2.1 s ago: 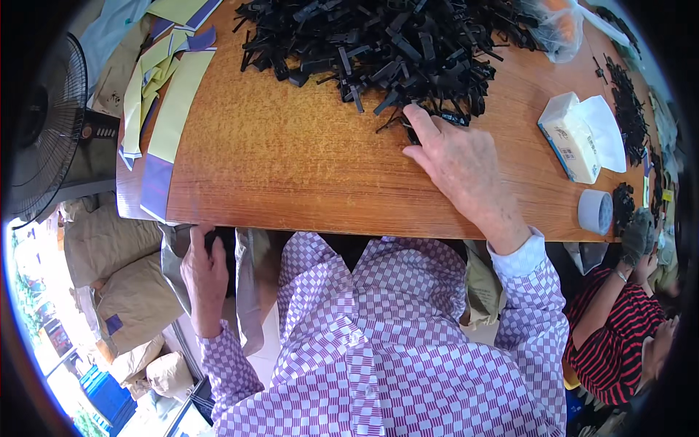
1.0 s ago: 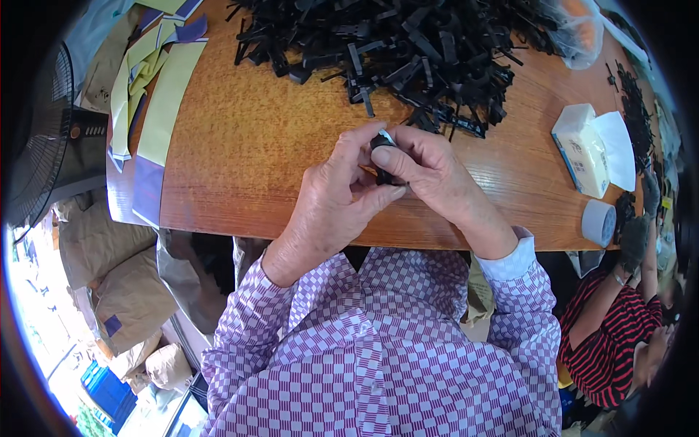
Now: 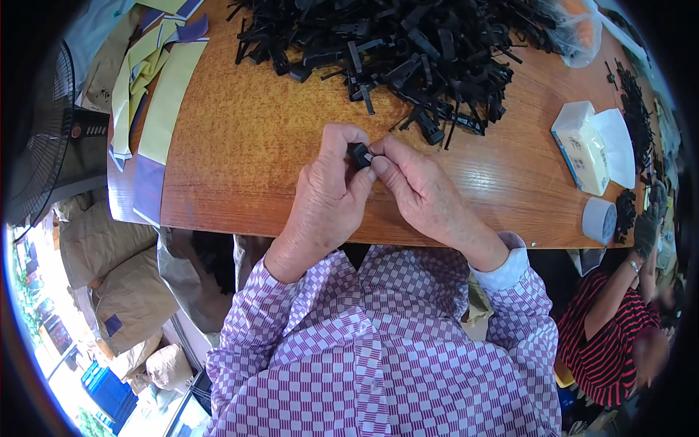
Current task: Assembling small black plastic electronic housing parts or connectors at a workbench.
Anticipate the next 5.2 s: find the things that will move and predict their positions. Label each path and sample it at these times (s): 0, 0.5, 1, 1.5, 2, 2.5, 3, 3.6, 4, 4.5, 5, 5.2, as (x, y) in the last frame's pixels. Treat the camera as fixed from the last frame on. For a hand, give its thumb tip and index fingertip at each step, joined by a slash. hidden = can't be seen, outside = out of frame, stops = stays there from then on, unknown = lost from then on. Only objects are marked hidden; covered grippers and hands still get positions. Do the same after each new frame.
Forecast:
small metal trimming blade: (369, 157) (378, 162) (412, 145) (402, 150) (380, 160) (375, 157) (467, 136) (452, 174) (433, 184) (391, 164) (395, 159) (407, 157)
black plastic housing part: (359, 156) (366, 165) (348, 157) (373, 181) (370, 158) (373, 155) (379, 187) (408, 209) (378, 213) (360, 184) hidden hidden
black plastic housing part: (463, 119) (463, 119) (463, 119) (463, 119) (463, 119) (463, 119) (473, 122) (439, 171) (411, 176) (377, 159) (386, 164) (395, 162)
left hand: (366, 168)/(361, 141) (369, 169)/(366, 148) (342, 155)/(348, 123) (371, 182)/(384, 144) (371, 171)/(378, 133) (369, 164)/(381, 132) (374, 161)/(388, 160) (428, 155)/(445, 169) (403, 166)/(416, 154) (387, 177)/(384, 136) (391, 173)/(391, 145) (400, 166)/(401, 141)
right hand: (376, 164)/(371, 160) (379, 170)/(376, 166) (394, 161)/(381, 154) (383, 171)/(368, 158) (390, 161)/(367, 150) (380, 160)/(365, 144) (473, 135)/(478, 111) (449, 179)/(447, 152) (423, 189)/(421, 161) (399, 168)/(393, 161) (398, 167)/(394, 167) (411, 164)/(403, 160)

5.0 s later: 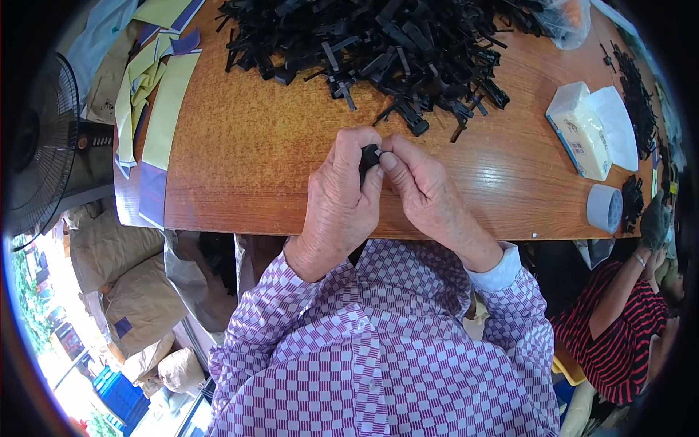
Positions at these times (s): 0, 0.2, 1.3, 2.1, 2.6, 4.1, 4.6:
small metal trimming blade: (379, 153) (390, 150) (391, 140) (328, 156) hidden (334, 169) (340, 165)
black plastic housing part: (369, 157) (378, 155) (356, 168) (316, 158) (173, 239) hidden hidden
black plastic housing part: (412, 117) (412, 117) (412, 117) (412, 117) (420, 118) (322, 171) (332, 164)
left hand: (377, 167)/(373, 139) (384, 159)/(380, 133) (368, 180)/(376, 136) (322, 168)/(321, 134) (179, 241)/(169, 226) (337, 187)/(333, 149) (342, 182)/(338, 145)
right hand: (381, 160)/(379, 160) (393, 156)/(387, 152) (371, 153)/(365, 145) (329, 158)/(318, 140) (414, 134)/(431, 117) (338, 172)/(331, 156) (345, 171)/(331, 157)

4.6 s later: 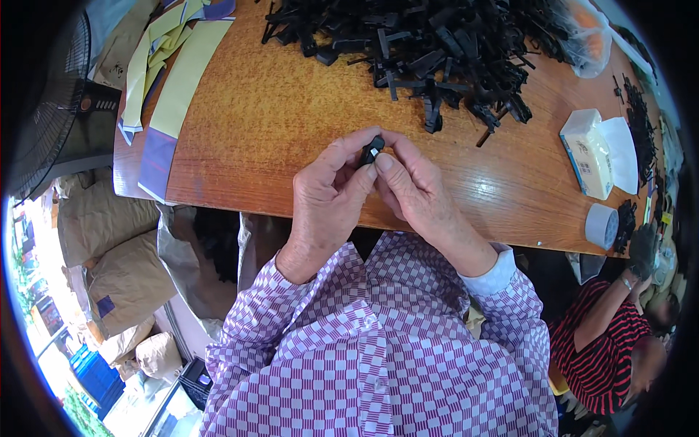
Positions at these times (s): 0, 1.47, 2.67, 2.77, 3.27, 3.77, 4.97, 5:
small metal trimming blade: (375, 153) (406, 142) hidden hidden (452, 149) (463, 148) (385, 144) (386, 143)
black plastic housing part: (371, 150) (383, 159) (379, 152) (384, 174) (418, 198) (409, 180) hidden hidden
black plastic housing part: (483, 114) (483, 114) (483, 114) (483, 114) (481, 121) (442, 150) (378, 143) (380, 144)
left hand: (374, 170)/(376, 133) (384, 179)/(388, 132) (386, 154)/(384, 144) (385, 143)/(386, 152) (422, 159)/(433, 160) (441, 171)/(431, 133) (379, 156)/(384, 128) (380, 156)/(386, 128)
right hand: (382, 159)/(365, 144) (388, 160)/(385, 161) (420, 161)/(418, 146) (457, 160)/(455, 137) (474, 159)/(470, 145) (445, 159)/(442, 158) (389, 144)/(376, 130) (390, 144)/(377, 130)

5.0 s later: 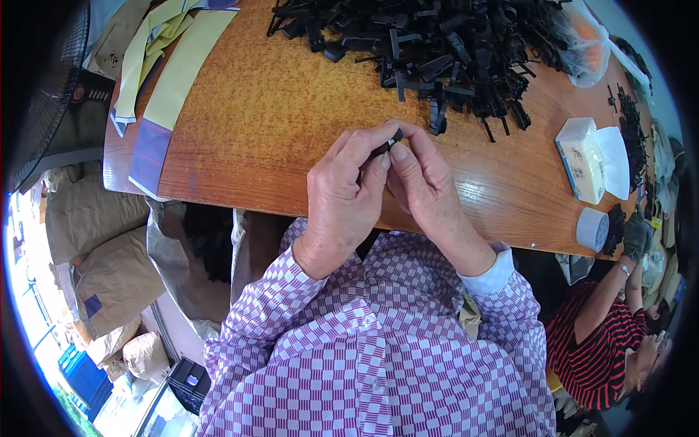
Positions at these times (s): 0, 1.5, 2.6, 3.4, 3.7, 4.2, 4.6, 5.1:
small metal trimming blade: (391, 143) (416, 138) hidden (471, 118) (456, 130) (427, 151) (403, 169) (368, 166)
black plastic housing part: (386, 144) (392, 153) (177, 203) hidden hidden hidden hidden hidden
black plastic housing part: hidden hidden hidden (460, 111) (425, 159) (404, 189) (369, 159) (357, 164)
left hand: (384, 156)/(392, 128) (392, 173)/(397, 128) (186, 201)/(178, 191) (298, 143)/(305, 133) (409, 133)/(426, 146) (384, 162)/(412, 153) (383, 178)/(374, 142) (367, 176)/(359, 147)
right hand: (396, 144)/(381, 129) (402, 151)/(394, 157) (422, 141)/(439, 125) (457, 130)/(443, 127) (436, 170)/(433, 142) (418, 191)/(411, 161) (404, 177)/(397, 152) (375, 171)/(370, 166)

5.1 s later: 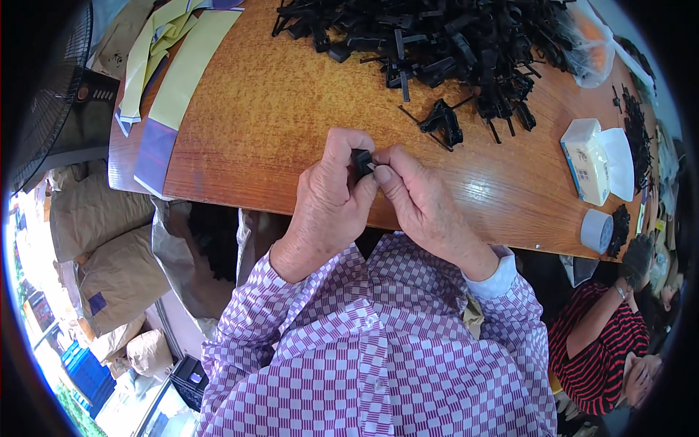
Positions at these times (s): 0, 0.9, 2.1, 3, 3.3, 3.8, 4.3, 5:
small metal trimming blade: (372, 166) (445, 151) (391, 154) (417, 144) (416, 138) (458, 134) (447, 128) (408, 181)
black plastic housing part: (362, 164) (386, 134) (380, 153) (413, 142) (416, 136) (386, 161) (363, 187) (351, 217)
black plastic housing part: (450, 125) (450, 125) (450, 125) (450, 125) (450, 125) (450, 125) (444, 117) (389, 178)
left hand: (372, 176)/(363, 147) (390, 132)/(387, 104) (379, 167)/(386, 129) (406, 154)/(416, 118) (410, 147)/(422, 115) (386, 141)/(388, 133) (363, 141)/(377, 144) (383, 175)/(402, 159)
right hand: (379, 172)/(374, 166) (432, 153)/(419, 147) (404, 152)/(380, 139) (429, 145)/(403, 126) (427, 140)/(403, 120) (447, 151)/(463, 136) (442, 141)/(455, 125) (408, 187)/(400, 155)

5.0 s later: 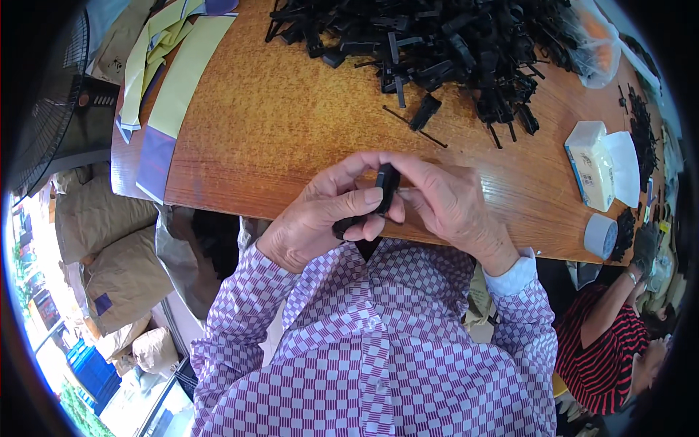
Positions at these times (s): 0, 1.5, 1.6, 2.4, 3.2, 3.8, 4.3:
small metal trimming blade: (406, 189) (444, 153) (439, 155) (398, 156) (392, 156) hidden hidden
black plastic housing part: (347, 226) (359, 202) (351, 201) hidden hidden hidden hidden
black plastic housing part: (386, 188) (387, 151) (382, 153) (372, 166) (395, 158) (181, 236) hidden
left hand: (379, 184)/(400, 166) (377, 149)/(384, 116) (372, 148)/(379, 116) (374, 178)/(382, 145) (386, 167)/(396, 140) (185, 240)/(174, 224) outside
right hand: (407, 194)/(398, 163) (422, 163)/(410, 148) (418, 166)/(407, 151) (404, 160)/(381, 145) (393, 164)/(380, 146) (398, 167)/(380, 154) (412, 155)/(399, 158)

